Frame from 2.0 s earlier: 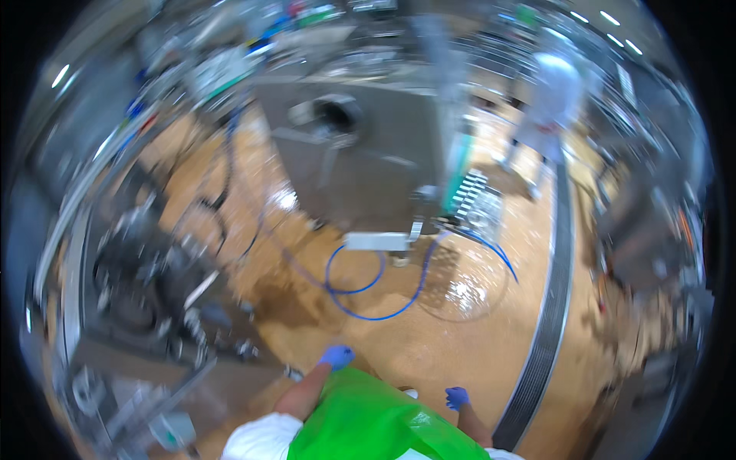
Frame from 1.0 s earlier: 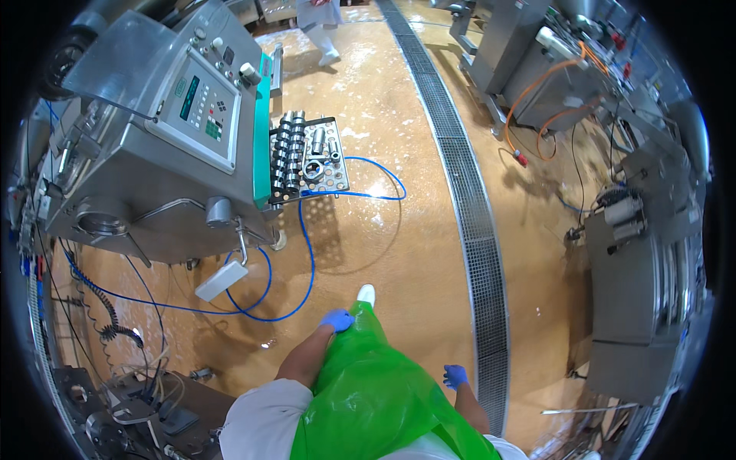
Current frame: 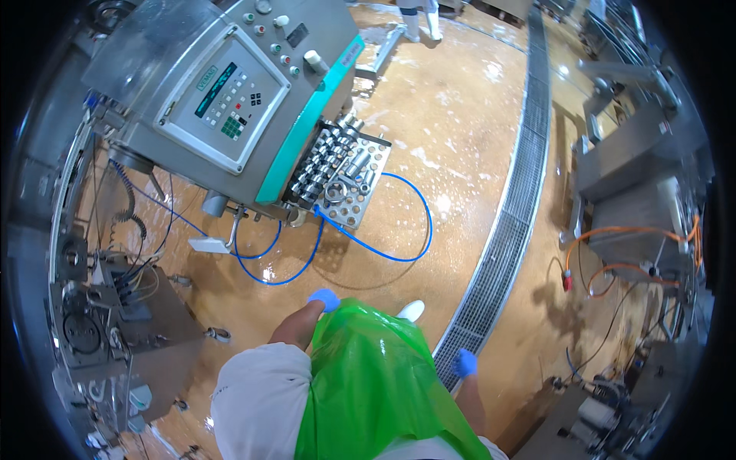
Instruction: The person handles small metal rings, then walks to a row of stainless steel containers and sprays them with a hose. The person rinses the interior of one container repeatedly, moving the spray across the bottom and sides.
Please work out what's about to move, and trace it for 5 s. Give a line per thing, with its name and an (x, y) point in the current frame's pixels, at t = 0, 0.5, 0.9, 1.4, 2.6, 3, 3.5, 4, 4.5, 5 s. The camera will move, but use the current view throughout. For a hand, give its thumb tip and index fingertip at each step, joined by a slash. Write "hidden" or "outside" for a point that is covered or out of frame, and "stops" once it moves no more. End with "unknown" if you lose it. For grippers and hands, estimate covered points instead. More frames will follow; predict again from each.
left hand: (340, 302)/(335, 303) (396, 279)/(390, 286) (428, 224)/(421, 232) (434, 243)/(428, 258) (433, 214)/(428, 220) (429, 146)/(424, 153) (412, 60)/(410, 65) (414, 71)/(412, 79) (397, 32)/(397, 39) (361, 5)/(367, 10)
right hand: (460, 349)/(457, 356) (501, 259)/(499, 263) (529, 276)/(529, 282) (505, 183)/(506, 188) (524, 188)/(522, 192) (511, 115)/(509, 120) (515, 98)/(513, 99) (468, 29)/(468, 31) outside (395, 7)/(396, 8)

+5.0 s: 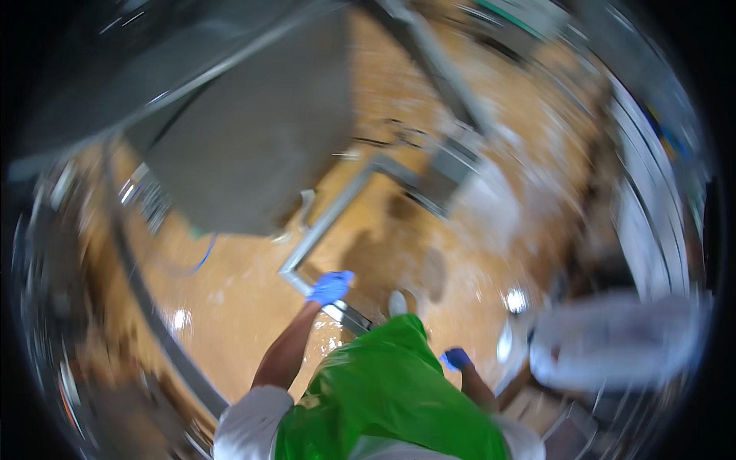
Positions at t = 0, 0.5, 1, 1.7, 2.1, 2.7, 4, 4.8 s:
blue water hose: (198, 264) (198, 264) (198, 264) (198, 264) (198, 264) (134, 220) (130, 261) (152, 323)
left hand: (353, 276)/(346, 286) (276, 344)/(277, 343) outside (176, 329)/(181, 332) (143, 261)/(146, 266) (152, 184)/(153, 184) (105, 261)/(107, 261) (131, 316)/(136, 313)
right hand: (444, 356)/(445, 357) (405, 253)/(399, 257) (148, 161)/(155, 124) (161, 146)/(163, 117) (169, 154)/(181, 133) (133, 281)/(143, 283) (115, 247)/(123, 249) (182, 329)/(180, 327)

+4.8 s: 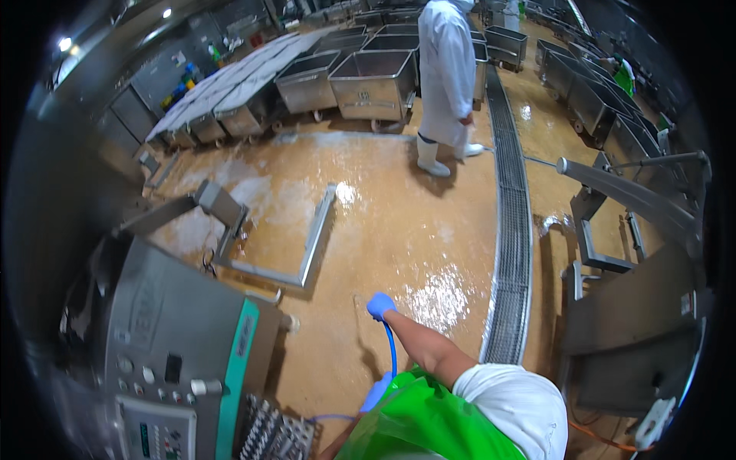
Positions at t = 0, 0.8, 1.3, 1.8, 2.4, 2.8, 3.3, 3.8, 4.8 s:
blue water hose: (392, 351) (394, 240) (411, 230) (418, 176) (420, 167) (409, 168) (408, 165) (419, 169) (409, 160)
left hand: (400, 381)/(396, 380) (372, 209)/(377, 214) (377, 178)/(382, 184) (383, 99)/(384, 105) (368, 81)/(367, 87) (364, 82)/(363, 89) (365, 82)/(364, 89) (366, 84)/(365, 91) (361, 80)/(361, 88)
right hand: (371, 307)/(374, 313) (376, 143)/(382, 145) (399, 141)/(403, 142) (403, 79)/(406, 82) (399, 68)/(403, 71) (394, 69)/(397, 72) (396, 68)/(400, 71) (399, 69)/(403, 72) (380, 64)/(383, 66)

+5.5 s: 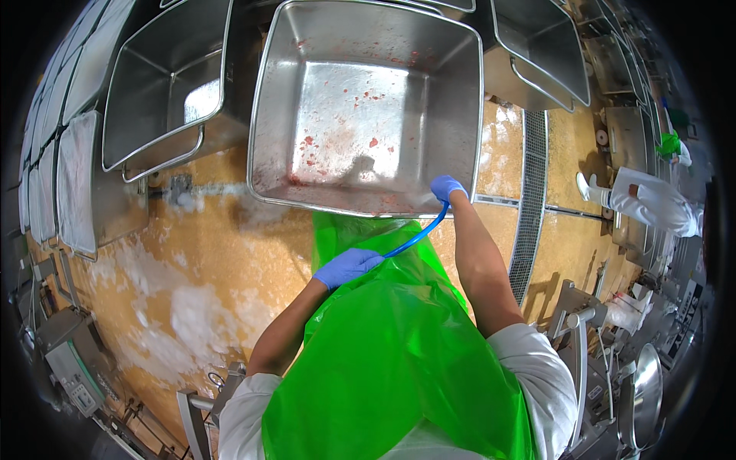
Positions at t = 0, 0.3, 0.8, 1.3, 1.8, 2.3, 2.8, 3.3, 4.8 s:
blue water hose: (419, 236) (420, 234) (422, 237) (418, 237) (412, 231) (397, 228) (388, 232) (389, 234) (409, 230)
left hand: (382, 260)/(378, 265) (382, 259)/(379, 262) (384, 257)/(376, 263) (378, 258)/(374, 262) (373, 262)/(368, 267) (366, 264)/(361, 273) (362, 267)/(360, 271) (363, 267)/(361, 271) (377, 259)/(366, 271)
right hand: (436, 189)/(437, 196) (437, 188)/(439, 196) (436, 193)/(438, 198) (416, 190)/(421, 197) (387, 176)/(390, 184) (369, 169)/(371, 173) (351, 158)/(354, 156) (353, 161)/(356, 158) (416, 179)/(417, 184)

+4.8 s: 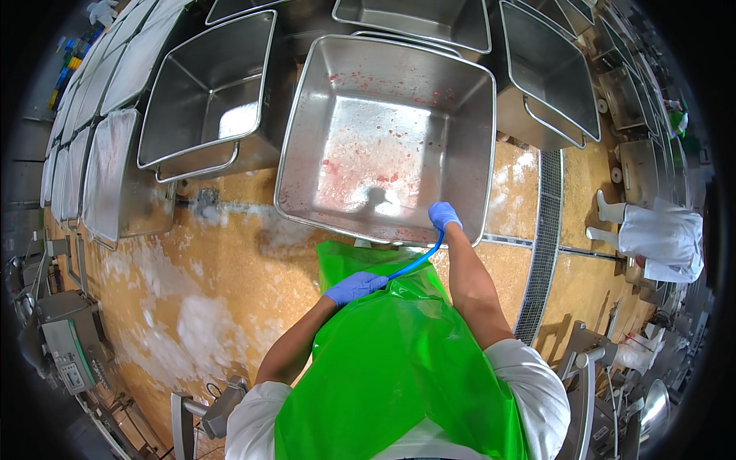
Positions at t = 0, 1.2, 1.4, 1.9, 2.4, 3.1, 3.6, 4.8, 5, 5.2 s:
blue water hose: (421, 260) (420, 241) (421, 229) (429, 229) (427, 227) (419, 230) (433, 234) (431, 249) stops
left hand: (388, 281)/(377, 293) (386, 269)/(377, 279) (388, 260)/(381, 270) (393, 257)/(385, 268) (393, 258)/(386, 266) (361, 271)/(359, 279) (377, 276)/(372, 284) stops
right hand: (432, 214)/(433, 218) (448, 188)/(442, 188) (460, 167)/(453, 168) (470, 169)/(463, 175) (462, 159)/(464, 163) (467, 156)/(470, 158) (472, 150)/(468, 153) (469, 190)/(467, 194) (465, 193)/(464, 196) (464, 197)/(463, 199)

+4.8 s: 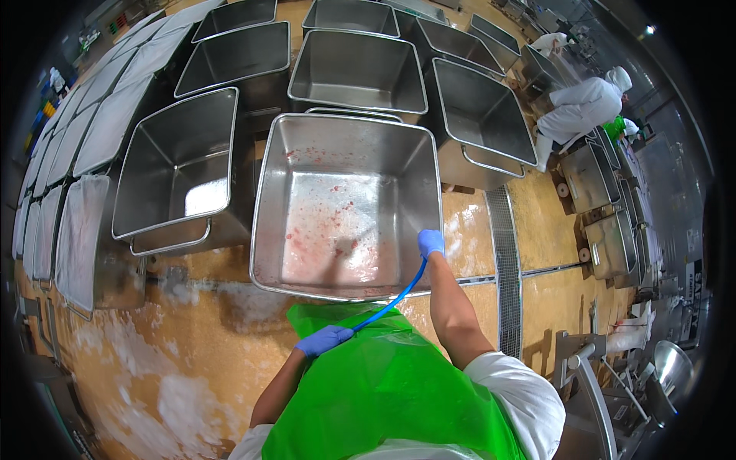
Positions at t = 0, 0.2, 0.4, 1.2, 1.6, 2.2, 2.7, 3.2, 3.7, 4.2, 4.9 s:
blue water hose: (398, 299) (395, 300) (396, 304) (400, 302) (393, 300) (399, 289) (396, 283) (403, 290) (403, 287) (400, 283) (392, 282)
right hand: (422, 241)/(422, 245) (419, 245)/(419, 247) (419, 248)/(419, 250) (407, 236)/(408, 235) (404, 228)/(404, 225) (412, 203)/(413, 202) (412, 202)/(416, 205) (417, 209)/(419, 213) (417, 206)/(418, 211) (411, 195)/(412, 197) (393, 194)/(390, 197)

